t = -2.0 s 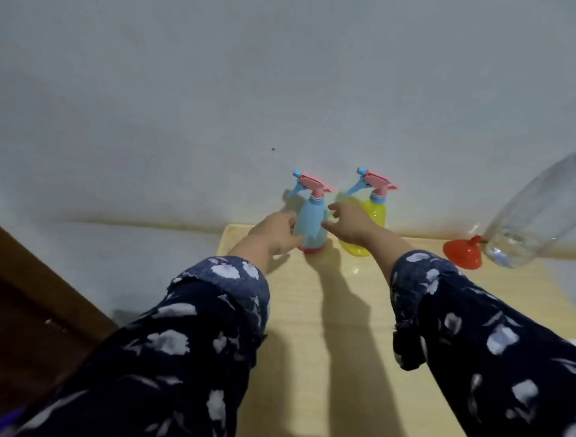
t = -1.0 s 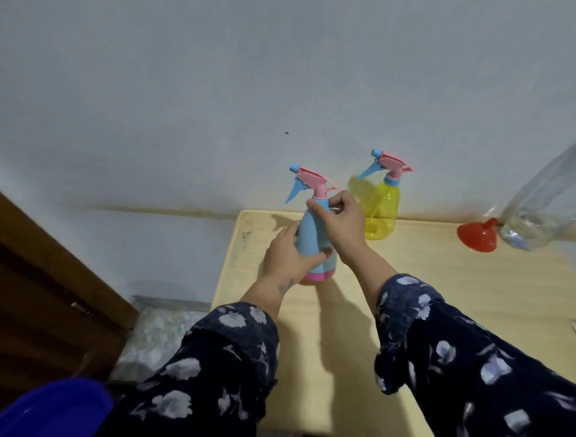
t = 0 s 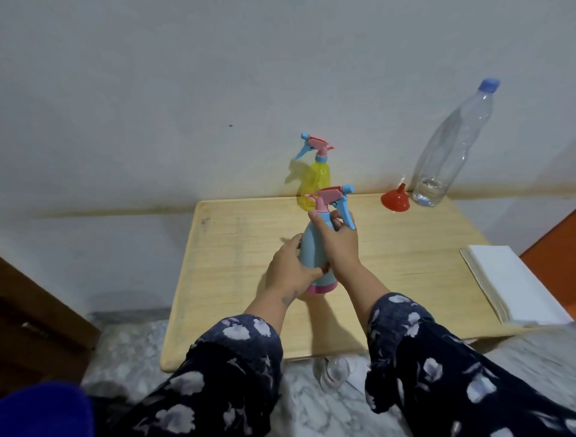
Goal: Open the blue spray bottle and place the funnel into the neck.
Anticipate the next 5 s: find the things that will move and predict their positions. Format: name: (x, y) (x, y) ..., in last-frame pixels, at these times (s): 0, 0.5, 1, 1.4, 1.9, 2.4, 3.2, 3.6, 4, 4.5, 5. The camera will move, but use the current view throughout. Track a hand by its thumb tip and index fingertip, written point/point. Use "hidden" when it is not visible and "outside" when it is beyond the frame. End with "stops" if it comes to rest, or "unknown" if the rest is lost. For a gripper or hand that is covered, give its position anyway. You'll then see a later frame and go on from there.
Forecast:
blue spray bottle: (316, 253) (340, 249) (346, 262) (343, 269) (344, 269) (345, 269) (342, 270) (342, 270) (345, 267) stops
pink and blue spray nozzle: (329, 196) (360, 195) (381, 179) (401, 200) (391, 257) stops
red funnel: (396, 199) (396, 199) (396, 199) (396, 199) (396, 199) (396, 199) (391, 201) (388, 213) (383, 225) (385, 224) (382, 221)
left hand: (329, 267)/(314, 238) (358, 261)/(329, 234) (360, 272)/(328, 248) (359, 282)/(330, 255) (362, 283)/(330, 254) (362, 282)/(333, 252) (361, 281)/(327, 254) (358, 282)/(329, 253) (363, 277)/(329, 244) (361, 274)/(332, 243) (361, 274)/(335, 243)
right hand: (311, 210)/(324, 216) (345, 208)/(345, 222) (375, 186)/(372, 187) (397, 204)/(399, 197) (397, 261)/(394, 254) (407, 224)/(410, 217) (389, 201)/(403, 190) (388, 214)/(403, 203) (390, 223)/(397, 217) (383, 222)/(395, 212) (373, 230)/(383, 204)

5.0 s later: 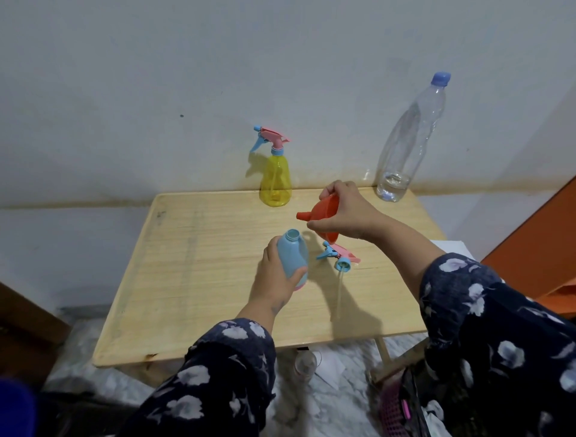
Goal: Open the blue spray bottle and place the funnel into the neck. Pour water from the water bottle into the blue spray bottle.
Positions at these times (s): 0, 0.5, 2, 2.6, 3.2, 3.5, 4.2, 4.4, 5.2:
red funnel: (323, 214) (299, 212) hidden (290, 220) stops
clear plastic water bottle: (411, 141) (411, 141) (411, 141) (414, 137) (415, 156) (420, 198) (435, 216) (428, 217) (424, 216)
blue bottle cap: (441, 79) (441, 79) (441, 79) (440, 78) (447, 84) (455, 123) (476, 135) (458, 130) (480, 120)
left hand: (306, 268)/(282, 237) (306, 266)/(276, 235) (375, 164)/(371, 150) (418, 161)/(396, 143) (425, 183)/(406, 153) (422, 230)/(400, 193) (462, 192)/(418, 148) (450, 191)/(410, 151) (443, 195)/(411, 153)
right hand: (308, 223)/(321, 197) (278, 232)/(294, 196) (422, 176)/(426, 162) (409, 143)/(424, 126) (407, 166)/(420, 142) (411, 210)/(425, 182) (457, 126)/(461, 126) (437, 129)/(447, 127) (475, 127)/(462, 104)

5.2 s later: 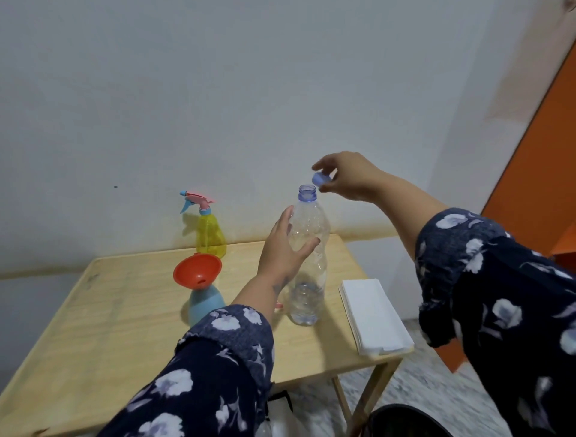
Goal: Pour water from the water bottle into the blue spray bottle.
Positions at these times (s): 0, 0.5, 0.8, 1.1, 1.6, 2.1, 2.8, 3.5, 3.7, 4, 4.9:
clear plastic water bottle: (307, 257) (306, 253) (307, 253) (309, 252) (311, 239) (306, 280) (288, 301) (288, 298) stops
blue bottle cap: (320, 179) (328, 326) (327, 330) (325, 335) stops
left hand: (317, 238)/(291, 206) (316, 238)/(288, 206) (318, 239)/(290, 208) (319, 239)/(291, 208) (282, 241)/(259, 224) (207, 320)/(177, 311) (215, 307)/(200, 291) (214, 313)/(196, 291) stops
right hand: (319, 185)/(313, 169) (330, 328)/(328, 321) (317, 335)/(324, 308) (289, 279)/(331, 232) (297, 258)/(323, 198) (291, 299)/(270, 231) (278, 315)/(252, 252) (276, 312)/(248, 252) (275, 309)/(249, 253) (275, 308)/(248, 251) (270, 307)/(247, 247)

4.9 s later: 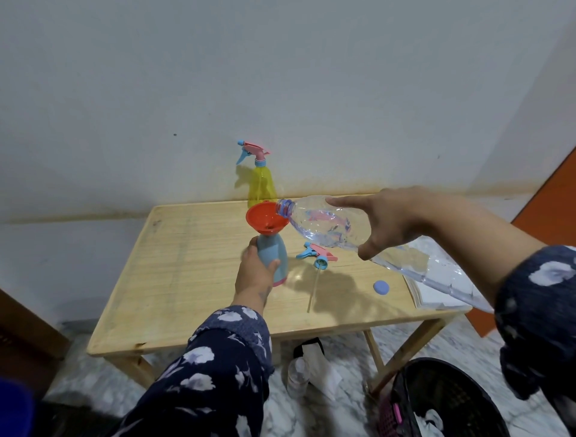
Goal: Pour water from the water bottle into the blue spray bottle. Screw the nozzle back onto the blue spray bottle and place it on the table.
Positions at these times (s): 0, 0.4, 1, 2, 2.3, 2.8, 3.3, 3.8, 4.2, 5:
red funnel: (267, 217) (267, 217) (267, 217) (267, 217) (267, 217) (267, 217) (267, 216) (309, 204) (321, 223) (321, 223)
clear plastic water bottle: (374, 241) (373, 243) (372, 254) (390, 184) stops
left hand: (276, 258)/(261, 239) (276, 258)/(259, 238) (276, 258)/(261, 239) (276, 261)/(255, 244) (278, 261)/(256, 243) (279, 259)/(256, 239) (278, 261)/(257, 237) (280, 270)/(258, 238) stops
right hand: (354, 253)/(326, 194) (355, 256)/(326, 196) (355, 266)/(328, 205) (365, 199)/(419, 162) (363, 201)/(418, 166) (346, 231)/(390, 197) (251, 231)/(291, 208) (296, 205)/(329, 194) (311, 229)/(340, 214) (313, 255)/(318, 259)

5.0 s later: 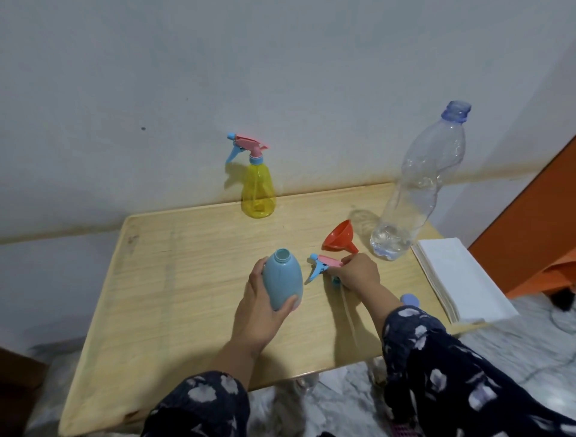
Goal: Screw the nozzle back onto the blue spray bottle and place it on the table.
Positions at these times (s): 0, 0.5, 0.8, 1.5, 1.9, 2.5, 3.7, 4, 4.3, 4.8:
blue spray bottle: (283, 280) (285, 277) (281, 285) (289, 247) (276, 256) (248, 271) (239, 275) (249, 263) (252, 266) (322, 322)
pink and blue spray nozzle: (327, 264) (339, 157) (331, 122) (293, 176) (283, 186) (255, 203) (252, 205) (260, 198) (268, 196) (323, 238)
left hand: (296, 297)/(264, 256) (299, 289)/(280, 242) (298, 295)/(279, 250) (307, 248)/(274, 209) (293, 257)/(262, 217) (268, 272)/(236, 231) (261, 292)/(231, 240) (272, 275)/(228, 236) (280, 277)/(242, 234) (260, 308)/(255, 284)
right hand: (329, 269)/(335, 273) (332, 168)/(352, 161) (326, 134)/(347, 128) (285, 185)/(306, 177) (268, 209)/(284, 174) (249, 221)/(238, 187) (232, 223)/(233, 191) (235, 214)/(249, 182) (245, 213)/(267, 167) (308, 248)/(310, 229)

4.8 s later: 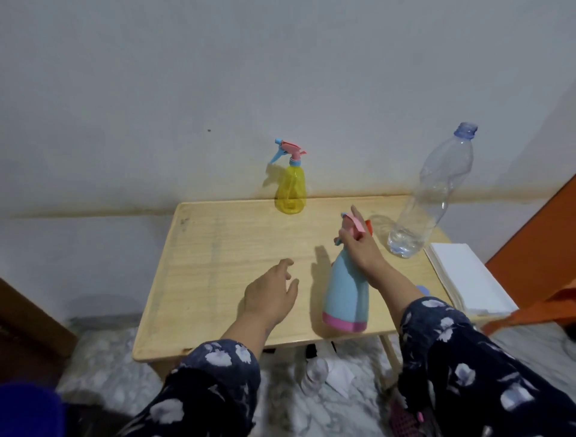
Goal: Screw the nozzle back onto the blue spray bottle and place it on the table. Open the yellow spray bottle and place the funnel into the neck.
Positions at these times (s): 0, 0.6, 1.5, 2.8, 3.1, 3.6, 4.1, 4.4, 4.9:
blue spray bottle: (347, 292) (410, 386) (363, 383) (250, 211) (247, 195) (242, 192) stops
pink and blue spray nozzle: (352, 224) (392, 308) (333, 303) (245, 158) (241, 154) (234, 160) stops
left hand: (297, 275)/(293, 258) (284, 322)/(286, 313) (255, 338)/(253, 327) (267, 232)/(239, 212) (261, 212)/(235, 194) (250, 207)/(230, 194) (269, 207)/(253, 192) (294, 201)/(277, 181) (302, 196)/(276, 174)
right hand: (340, 230)/(341, 217) (372, 306)/(366, 290) (313, 298)/(310, 285) (241, 211)/(257, 196) (242, 199)/(251, 180) (240, 197)/(248, 179) (275, 194)/(275, 185) (291, 174)/(303, 165) (280, 160)/(286, 159)

